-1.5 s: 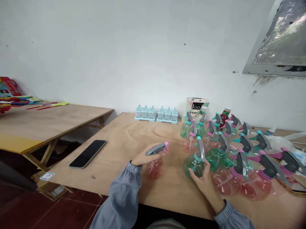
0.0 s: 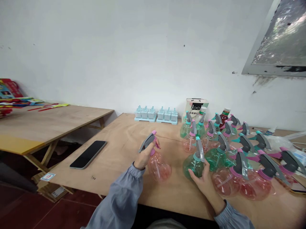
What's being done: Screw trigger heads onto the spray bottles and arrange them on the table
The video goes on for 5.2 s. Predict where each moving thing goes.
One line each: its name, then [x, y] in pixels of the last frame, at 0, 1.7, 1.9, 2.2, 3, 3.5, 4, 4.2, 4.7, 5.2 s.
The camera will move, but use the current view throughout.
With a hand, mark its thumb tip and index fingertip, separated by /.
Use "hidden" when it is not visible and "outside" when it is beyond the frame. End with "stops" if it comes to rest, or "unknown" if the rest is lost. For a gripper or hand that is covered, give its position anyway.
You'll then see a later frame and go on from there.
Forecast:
pink spray bottle: [157, 162] hidden [132, 121] stops
green spray bottle: [195, 163] [185, 166] [184, 165] [179, 171] [165, 174] [160, 176] [149, 165] [131, 151] [117, 146] [120, 139]
pink spray bottle: [191, 141] [191, 141] [191, 141] [191, 141] [191, 141] [192, 141] [192, 141] [192, 140] [190, 141] [180, 146]
right hand: [190, 169]/[200, 158] [182, 177]/[190, 159] [180, 177]/[189, 159] [172, 184]/[182, 162] [189, 147]/[197, 140] [185, 146]/[196, 140] [185, 145]/[197, 140] [185, 145]/[197, 140] [182, 147]/[195, 141] [173, 155]/[183, 145]

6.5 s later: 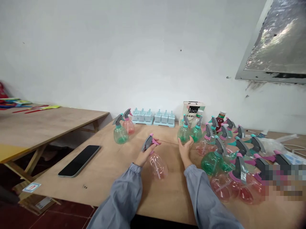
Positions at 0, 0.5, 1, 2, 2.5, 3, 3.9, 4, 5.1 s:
pink spray bottle: [156, 162] [154, 166] [156, 164] [158, 164] [156, 165] [153, 166] [122, 161] [119, 162] hidden
green spray bottle: [184, 131] [184, 130] [183, 136] [182, 155] [181, 155] [181, 156] [181, 156] [181, 156] [180, 154]
left hand: [156, 143]/[157, 139] [154, 147]/[157, 143] [154, 148]/[156, 143] [153, 149]/[153, 144] unknown
right hand: [180, 137]/[190, 135] [178, 134]/[189, 131] [178, 140]/[188, 136] [182, 159]/[186, 153] [184, 162]/[186, 155] [185, 163]/[184, 156] [185, 160]/[189, 154] [184, 160]/[190, 154] [174, 160]/[185, 149]

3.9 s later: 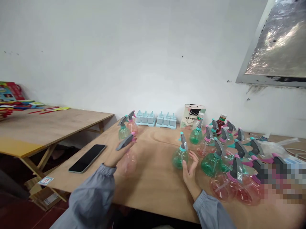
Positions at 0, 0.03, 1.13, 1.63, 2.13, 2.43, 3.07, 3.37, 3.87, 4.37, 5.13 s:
pink spray bottle: [127, 158] [124, 158] hidden [116, 142] stops
green spray bottle: [181, 156] [180, 156] [179, 155] [169, 166] [158, 174] [153, 176] [149, 172] [147, 172] [116, 167] [97, 164] [104, 157]
pink spray bottle: [225, 183] [225, 183] [225, 183] [225, 183] [225, 183] [225, 183] [183, 165] [182, 163] stops
right hand: [184, 161]/[189, 155] [184, 160]/[189, 155] [174, 160]/[185, 151] [164, 175]/[178, 157] [218, 189]/[236, 186] [212, 187]/[230, 183] [178, 174]/[189, 160] stops

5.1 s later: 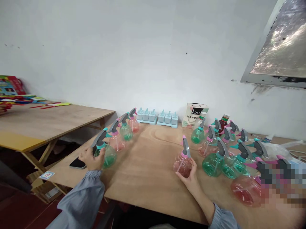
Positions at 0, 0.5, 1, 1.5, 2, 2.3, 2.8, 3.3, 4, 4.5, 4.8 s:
pink spray bottle: [183, 162] [183, 163] [180, 166] [165, 161] [162, 165] [162, 161] hidden hidden [147, 151] [146, 133] [146, 125]
green spray bottle: [214, 162] [214, 162] [214, 162] [214, 162] [196, 162] [192, 161] stops
left hand: [104, 145]/[98, 147] [125, 154]/[116, 147] [183, 163]/[177, 144] [168, 150]/[166, 141] [164, 148]/[165, 139] [158, 145]/[158, 135] unknown
right hand: [177, 171]/[190, 158] [178, 171]/[190, 158] [173, 179]/[180, 162] [217, 159]/[237, 154] [194, 161]/[200, 154] [191, 161]/[194, 154] [190, 164]/[197, 155] [190, 164]/[197, 156] [189, 164]/[197, 157] [187, 164]/[196, 156] [185, 166]/[195, 156]

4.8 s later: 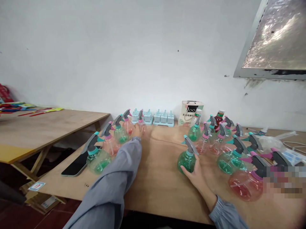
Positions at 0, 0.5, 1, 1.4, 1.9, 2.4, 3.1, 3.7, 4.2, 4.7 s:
green spray bottle: [187, 160] [184, 158] [164, 155] [163, 161] [161, 161] [161, 163] [141, 152] [136, 131] stops
pink spray bottle: [203, 142] [203, 142] [203, 142] [204, 141] [204, 142] [204, 141] [200, 142] [185, 150] [178, 154] [164, 155]
left hand: [145, 124]/[142, 121] [155, 128]/[154, 124] [169, 143]/[166, 134] [162, 138]/[161, 139] [161, 138]/[162, 141] [165, 140]/[165, 147] [145, 147]/[143, 141] [142, 126]/[133, 126] [147, 134]/[137, 129] [169, 145]/[165, 134]
right hand: [182, 165]/[192, 154] [180, 165]/[188, 153] [196, 146]/[207, 139] [198, 143]/[208, 138] [198, 143]/[209, 140] [197, 144]/[210, 140] [192, 146]/[205, 140] [180, 156]/[188, 146] [173, 163]/[179, 150] [177, 149]/[185, 142]

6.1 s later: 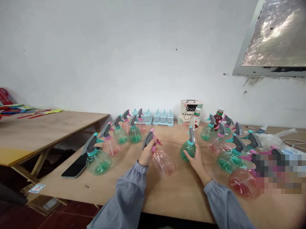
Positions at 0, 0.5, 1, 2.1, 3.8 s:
pink spray bottle: hidden [160, 163] [156, 169] [132, 144] [130, 143]
green spray bottle: [189, 148] [189, 148] [188, 148] [188, 149] [164, 170]
right hand: [185, 151]/[192, 143] [185, 151]/[192, 143] [185, 151]/[192, 142] [184, 151]/[192, 142] [245, 187]/[258, 178]

